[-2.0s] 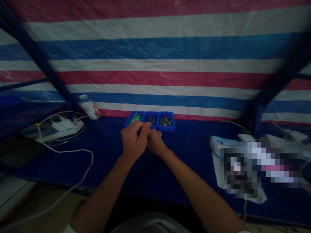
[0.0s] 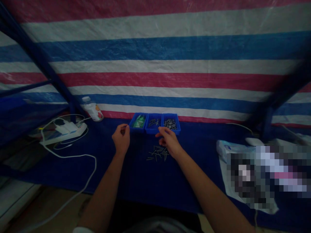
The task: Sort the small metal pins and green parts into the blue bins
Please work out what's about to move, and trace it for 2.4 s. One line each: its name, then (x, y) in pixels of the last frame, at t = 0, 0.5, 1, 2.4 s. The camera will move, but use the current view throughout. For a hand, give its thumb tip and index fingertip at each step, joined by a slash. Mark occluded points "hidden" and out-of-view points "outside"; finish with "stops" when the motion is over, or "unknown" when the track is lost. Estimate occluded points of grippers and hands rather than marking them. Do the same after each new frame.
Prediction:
small metal pin: (124, 127) (131, 131) hidden hidden
left hand: (128, 126)/(127, 125) (132, 132)/(136, 129) (149, 146)/(152, 144) (144, 133)/(145, 136)
right hand: (159, 128)/(158, 133) (156, 146)/(156, 148) (156, 144)/(155, 145) (154, 133)/(155, 140)

